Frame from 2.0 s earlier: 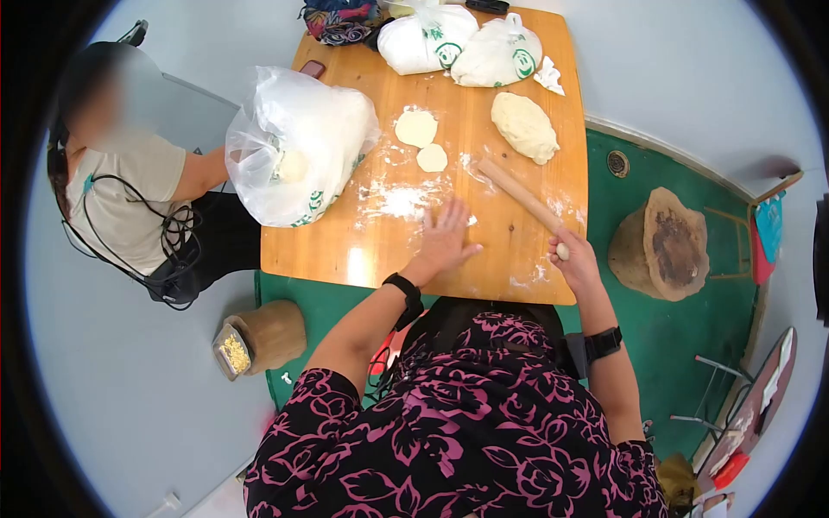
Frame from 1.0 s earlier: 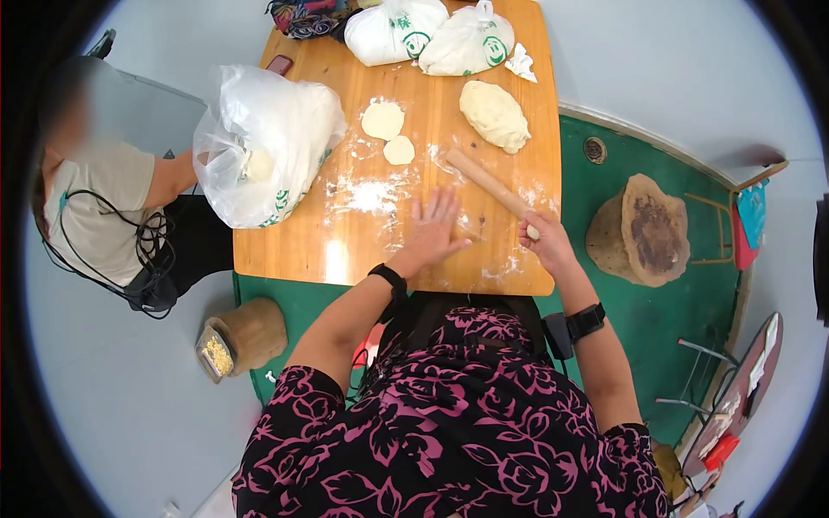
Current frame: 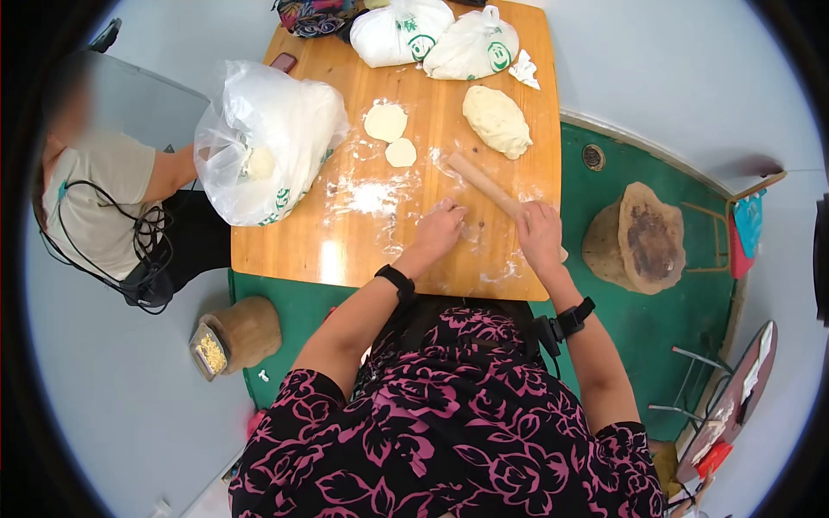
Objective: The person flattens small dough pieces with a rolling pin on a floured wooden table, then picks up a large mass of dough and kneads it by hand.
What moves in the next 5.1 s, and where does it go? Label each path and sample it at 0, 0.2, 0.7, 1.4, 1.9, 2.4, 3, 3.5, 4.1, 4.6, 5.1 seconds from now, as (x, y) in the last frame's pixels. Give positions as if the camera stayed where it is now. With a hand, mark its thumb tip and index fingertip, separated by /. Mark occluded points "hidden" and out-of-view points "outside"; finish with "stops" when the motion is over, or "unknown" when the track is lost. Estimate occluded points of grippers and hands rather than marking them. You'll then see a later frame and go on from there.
wooden rolling pin: (506, 203) (507, 205) (507, 191) (460, 223) (468, 215) (471, 212) (459, 203) (474, 197) (456, 224) (461, 227) (469, 200)
left hand: (464, 223)/(463, 209) (458, 230)/(459, 216) (461, 231)/(464, 219) (434, 207)/(426, 182) (434, 196)/(422, 170) (438, 186)/(427, 159) (444, 208)/(433, 212) (459, 226)/(456, 235) (420, 215)/(410, 200) (440, 200)/(433, 170) (432, 204)/(430, 190)
right hand: (515, 219)/(522, 208) (516, 231)/(526, 212) (519, 231)/(530, 218) (484, 235)/(488, 215) (495, 215)/(508, 187) (490, 226)/(498, 197) (486, 234)/(498, 220) (488, 242)/(499, 233) (485, 243)/(490, 221) (481, 251)/(488, 223) (497, 232)/(505, 219)

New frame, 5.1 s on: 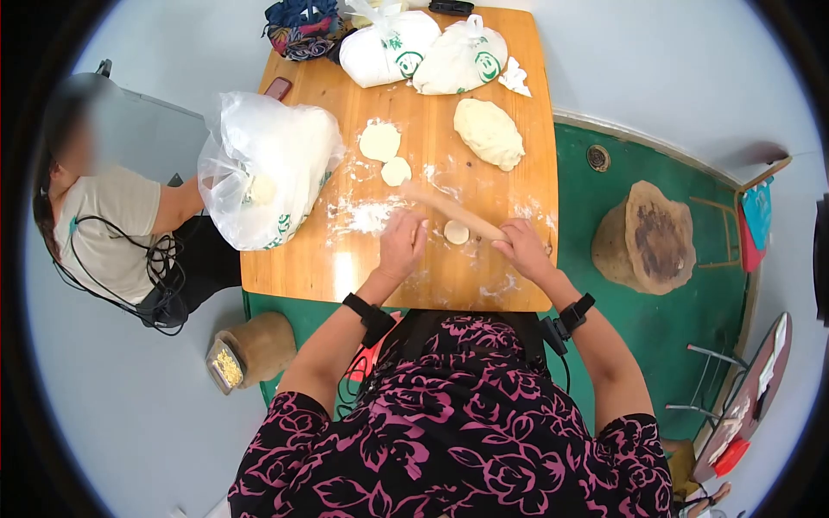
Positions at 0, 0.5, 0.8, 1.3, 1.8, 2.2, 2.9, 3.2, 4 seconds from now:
wooden rolling pin: (464, 216) (459, 229) (452, 235) (461, 234) (461, 239) (459, 224) (484, 209) (460, 236) (462, 225)
left hand: (426, 224)/(423, 209) (426, 240)/(423, 237) (400, 240)/(381, 219) (429, 215)/(415, 188) (431, 227)/(417, 200) (422, 202)/(404, 179) (454, 241)/(447, 243) (444, 255)/(439, 253) (448, 246)/(449, 228)
right hand: (493, 246)/(501, 232) (487, 258)/(497, 241) (491, 250)/(496, 229) (487, 235)/(494, 209) (485, 245)/(489, 215) (484, 223)/(489, 196) (510, 249)/(521, 234) (489, 258)/(497, 236) (490, 252)/(498, 229)

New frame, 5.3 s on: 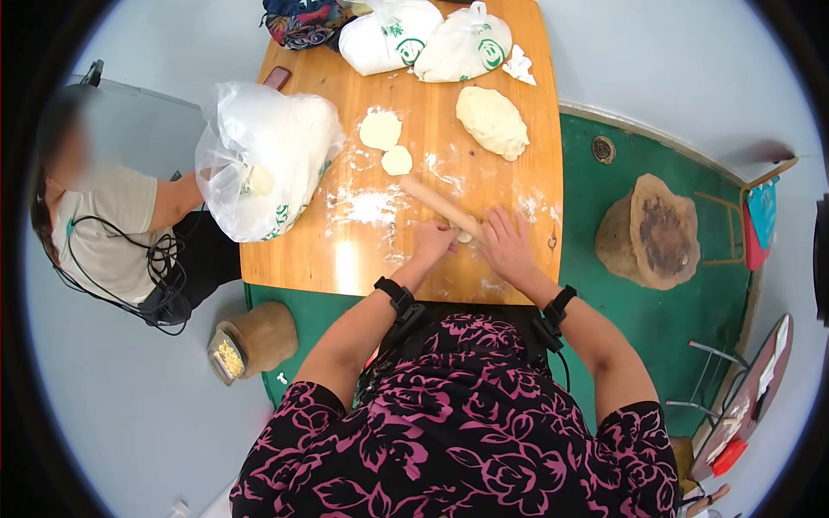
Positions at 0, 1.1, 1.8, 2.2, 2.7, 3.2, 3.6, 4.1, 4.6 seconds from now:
wooden rolling pin: (457, 216) (465, 229) (481, 210) (475, 224) (468, 221) (468, 218) (476, 224) (466, 228) (498, 208)
left hand: (460, 229)/(453, 233) (461, 254)/(463, 243) (462, 247)/(459, 243) (456, 274)/(465, 254) (455, 274)/(462, 251) (454, 272)/(462, 251) (476, 276)/(477, 245) (470, 279)/(471, 244) (461, 242)/(455, 223)
right hand: (482, 248)/(488, 225) (483, 255)/(494, 228) (499, 242)/(513, 226) (494, 245)/(507, 220) (486, 244)/(497, 218) (486, 241)/(494, 219) (489, 254)/(502, 232) (486, 252)/(491, 229) (510, 235)/(525, 219)

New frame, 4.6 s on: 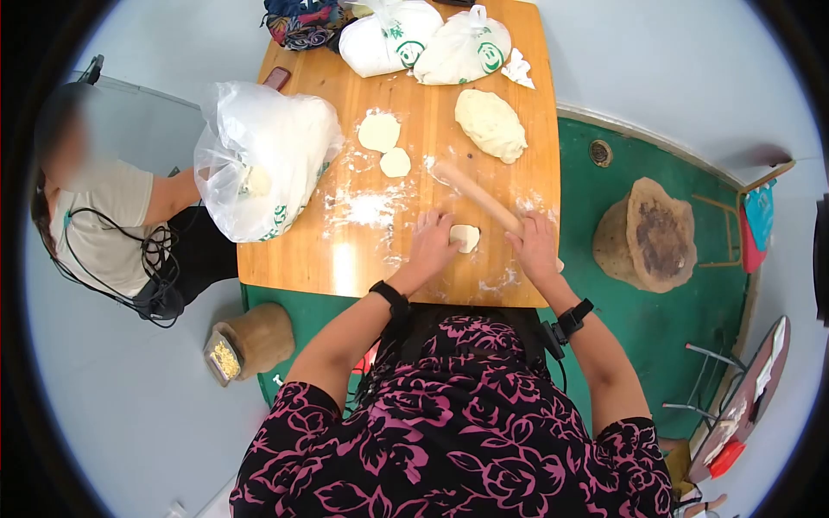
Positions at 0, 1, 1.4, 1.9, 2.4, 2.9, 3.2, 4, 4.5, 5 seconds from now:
wooden rolling pin: (496, 210) (496, 224) (472, 237) (473, 230) (471, 230) (477, 223) (465, 236) (463, 234) (501, 202) (497, 215)
left hand: (458, 243)/(453, 225) (451, 258)/(451, 235) (454, 281)/(456, 250) (454, 273)/(456, 247) (450, 264)/(445, 237) (462, 283)/(466, 250) (432, 272)/(443, 245) (450, 279)/(458, 250) (460, 250)/(459, 230) (462, 244)/(459, 233)
right hand: (508, 237)/(523, 221) (507, 246)/(521, 231) (489, 255)/(499, 235) (487, 249)/(498, 222) (487, 254)/(497, 231) (496, 252)/(506, 232) (487, 256)/(494, 234) (485, 255)/(491, 229) (517, 232)/(527, 214) (516, 245)/(525, 228)

